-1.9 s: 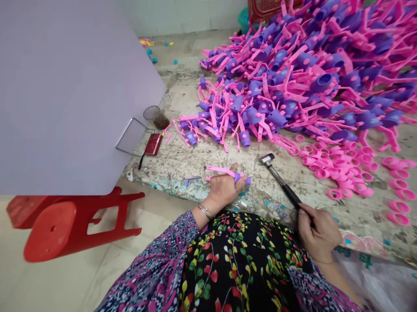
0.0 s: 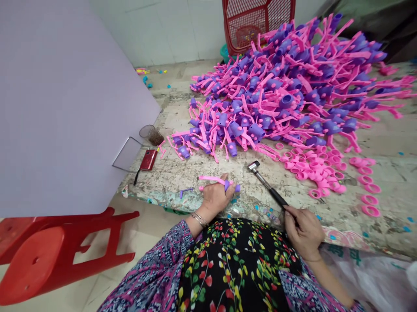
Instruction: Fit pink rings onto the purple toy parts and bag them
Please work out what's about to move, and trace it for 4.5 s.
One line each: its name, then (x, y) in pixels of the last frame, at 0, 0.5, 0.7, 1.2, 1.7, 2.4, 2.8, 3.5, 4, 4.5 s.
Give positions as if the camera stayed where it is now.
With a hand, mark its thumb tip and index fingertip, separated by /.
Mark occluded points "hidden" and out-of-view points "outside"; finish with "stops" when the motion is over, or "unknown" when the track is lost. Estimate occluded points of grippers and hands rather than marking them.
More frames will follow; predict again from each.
purple toy part with pink legs: (227, 185) (228, 185) (227, 185) (227, 185) (224, 186) (243, 183) (250, 177) (250, 179) (251, 182) (253, 189)
pink ring: hidden hidden hidden hidden hidden (295, 190) (275, 199) (274, 201) (276, 199) (275, 205)
left hand: (234, 183)/(224, 173) (234, 184)/(225, 173) (234, 184)/(225, 173) (233, 184)/(224, 174) (227, 183)/(221, 174) (250, 178)/(251, 188) (272, 196)/(268, 181) (269, 197)/(268, 187) (272, 199)/(267, 189) (272, 203)/(270, 203)
right hand: (288, 212)/(283, 208) (287, 212)/(283, 208) (286, 212)/(283, 208) (286, 212)/(282, 209) (293, 207)/(286, 205) (298, 195)/(297, 194) (277, 206)/(280, 192) (273, 208)/(277, 197) (280, 201)/(278, 196) (280, 201)/(276, 200)

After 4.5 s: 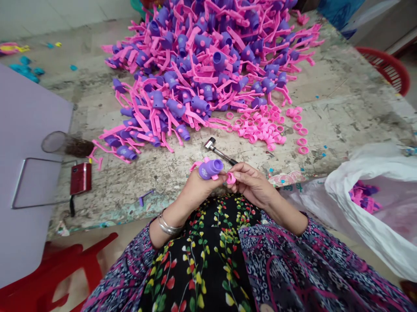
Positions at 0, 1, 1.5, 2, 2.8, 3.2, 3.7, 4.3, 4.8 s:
purple toy part with pink legs: (209, 170) (211, 173) (213, 176) stops
pink ring: (231, 179) (236, 170) (234, 174) (232, 175) (230, 177) (229, 177) stops
left hand: (228, 177)/(227, 178) (222, 175)/(224, 187) (221, 178)/(219, 194) (222, 179)/(215, 198) (225, 184)/(215, 200) (226, 185)/(215, 198) (225, 183)/(215, 192) stops
right hand: (233, 174)/(231, 173) (239, 172)/(237, 164) (236, 177)/(234, 168) (234, 180)/(232, 169) (231, 183)/(230, 172) (230, 182)/(229, 172) (228, 181)/(228, 172) (227, 179)/(224, 170) (227, 179)/(223, 173)

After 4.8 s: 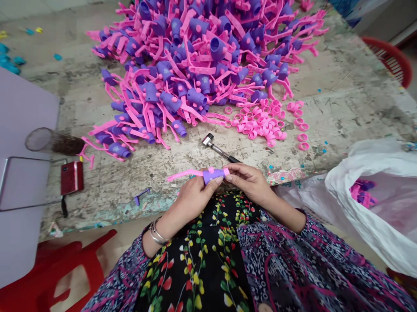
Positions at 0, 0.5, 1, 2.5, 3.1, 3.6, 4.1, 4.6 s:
purple toy part with pink legs: (212, 177) (206, 176) (206, 174) (206, 171) (212, 176) (218, 185) stops
pink ring: (226, 173) (222, 174) (223, 175) (221, 170) (227, 177) (227, 185) stops
left hand: (220, 178)/(213, 190) (217, 172)/(209, 189) (219, 168)/(210, 186) (215, 166)/(210, 186) (223, 172)/(211, 191) (218, 172)/(215, 191) stops
right hand: (226, 178)/(221, 171) (220, 179)/(217, 175) (217, 180)/(217, 175) (222, 178)/(219, 165) (223, 184)/(220, 171) (225, 192)/(219, 182) (226, 196)/(222, 185) (224, 197)/(222, 186)

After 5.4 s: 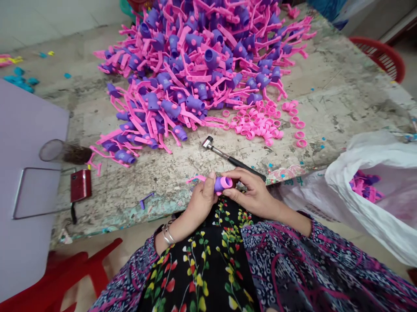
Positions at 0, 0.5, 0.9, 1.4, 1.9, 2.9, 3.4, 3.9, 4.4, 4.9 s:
small hammer with black handle: (233, 160) (233, 160) (233, 160) (233, 160) (233, 160) (232, 160) (240, 162) (257, 148) (254, 147) (240, 160)
purple toy part with pink legs: (218, 184) (217, 182) (218, 180) (219, 181) (219, 179) (212, 172) (190, 160) (190, 153) (193, 149) (197, 152)
pink ring: (227, 182) (232, 184) (233, 182) (232, 184) (232, 180) (221, 169) (195, 154) (194, 147) (197, 142) (201, 146)
left hand: (215, 173)/(214, 195) (217, 175)/(212, 193) (219, 171)/(217, 187) (224, 174)/(218, 187) (222, 171)/(223, 184) (206, 164)/(211, 189) (179, 151)/(196, 171) (181, 144)/(194, 160) (182, 139)/(195, 155) (185, 136)/(197, 154)
right hand: (226, 191)/(221, 178) (234, 140)/(208, 158) (230, 142)/(204, 161) (224, 147)/(208, 157) (227, 143)/(207, 158) (241, 171)/(243, 165) (247, 170)/(243, 163) (251, 171)/(246, 153) (254, 166)/(250, 149) (246, 168)/(240, 154)

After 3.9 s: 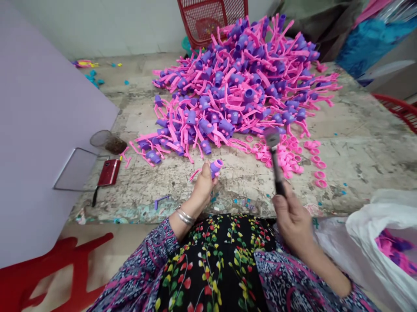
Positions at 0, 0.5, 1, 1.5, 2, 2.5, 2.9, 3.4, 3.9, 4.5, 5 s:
small hammer with black handle: (278, 178) (275, 176) (259, 185) (268, 186) (261, 188) (275, 187) (287, 183) (262, 188) (260, 186) stops
purple toy part with pink legs: (214, 168) (217, 164) (219, 168) (222, 165) (221, 166) (226, 164) (225, 166) (225, 164) (228, 161) (225, 162) (236, 170)
pink ring: (219, 163) (222, 159) (224, 164) (227, 161) (226, 162) (231, 161) (230, 163) (231, 161) (234, 159) (232, 159) (243, 168)
left hand: (209, 158)/(216, 175) (210, 154)/(217, 170) (213, 152)/(219, 170) (217, 152)/(220, 169) (217, 151)/(221, 168) (221, 151)/(224, 169) (221, 152)/(226, 170) (220, 152)/(224, 168) (221, 150)/(225, 165) (219, 151)/(225, 172) (230, 160)/(234, 184)
right hand: (269, 198)/(266, 180) (272, 194)/(270, 177) (264, 195)/(259, 180) (272, 198)/(258, 192) (278, 203)/(268, 192) (284, 202)/(273, 189) (287, 202)/(275, 189) (280, 204)/(268, 193) unknown

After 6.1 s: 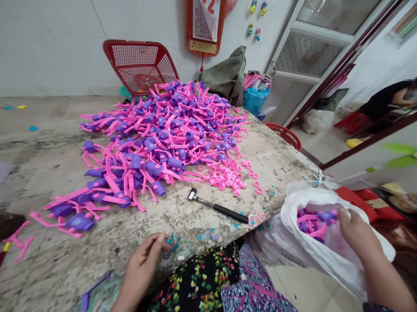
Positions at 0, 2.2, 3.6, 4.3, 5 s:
purple toy part with pink legs: (80, 223) (64, 223) (175, 220) stops
left hand: (166, 235)/(169, 238) (86, 213)/(82, 208) unknown
right hand: (334, 206)/(338, 204) (210, 192)/(207, 185) (211, 229)/(206, 230) stops

